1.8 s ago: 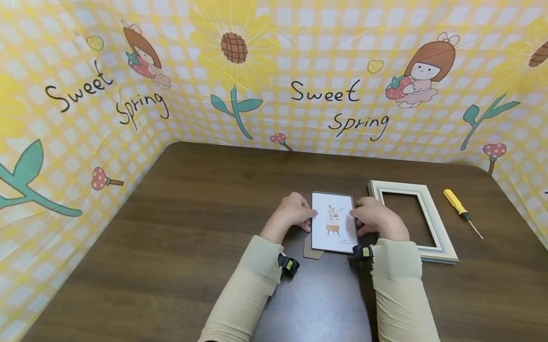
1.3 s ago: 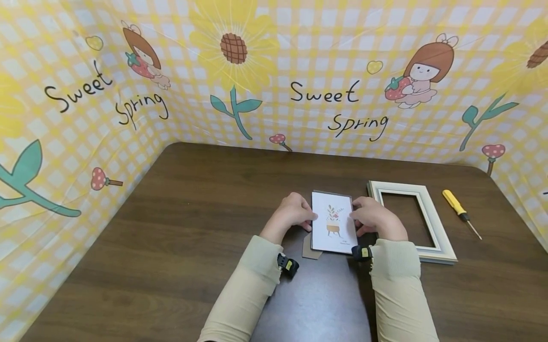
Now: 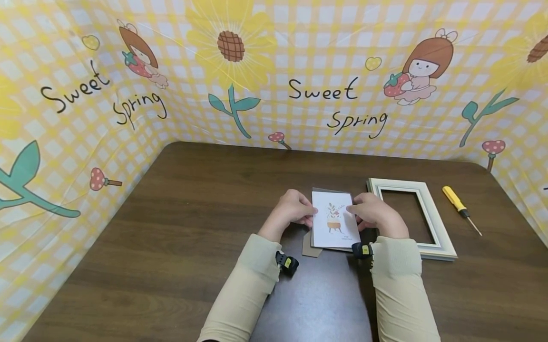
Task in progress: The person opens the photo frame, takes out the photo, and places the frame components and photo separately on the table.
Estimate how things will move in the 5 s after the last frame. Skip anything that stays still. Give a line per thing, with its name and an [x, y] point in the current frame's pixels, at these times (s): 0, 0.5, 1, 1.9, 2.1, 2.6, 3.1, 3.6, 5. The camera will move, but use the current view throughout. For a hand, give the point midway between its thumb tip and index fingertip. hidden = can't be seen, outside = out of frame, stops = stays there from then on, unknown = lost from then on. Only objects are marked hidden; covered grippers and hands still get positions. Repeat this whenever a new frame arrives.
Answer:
clear plastic sheet: [334, 218] [332, 217] [330, 213] [313, 207] [310, 206] [298, 203] [286, 198] [282, 201] [283, 206]
left hand: [306, 213] [306, 211] [304, 209] [290, 200] [286, 198] [275, 196] [261, 192] [258, 194] [253, 202]

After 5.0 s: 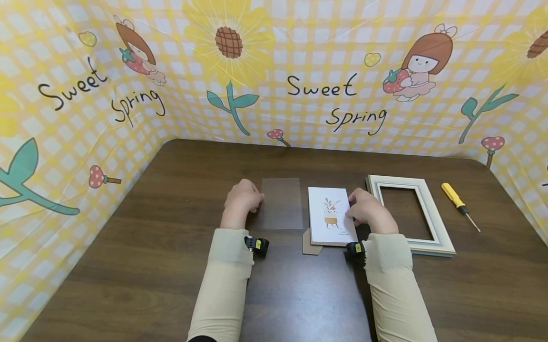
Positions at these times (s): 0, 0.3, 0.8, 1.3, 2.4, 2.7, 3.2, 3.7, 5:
white photo with plant illustration: [330, 215] [330, 215] [330, 215] [331, 215] [330, 212] [330, 210] [325, 206] [310, 200] [277, 189]
left hand: [252, 199] [252, 196] [283, 196] [298, 207] [303, 204] [304, 203] [298, 200] [284, 192] [250, 181]

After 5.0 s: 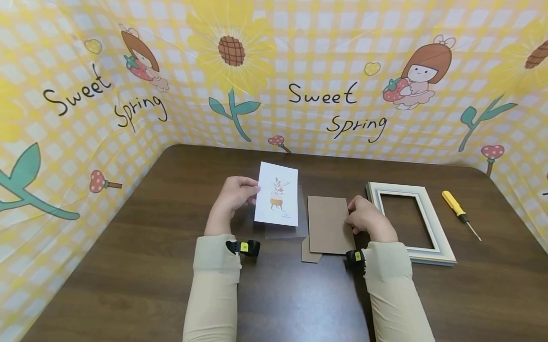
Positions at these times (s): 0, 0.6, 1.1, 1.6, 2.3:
white photo with plant illustration: [277, 195] [253, 192] [241, 193] [237, 199] [238, 200]
left hand: [250, 186] [225, 185] [213, 188] stops

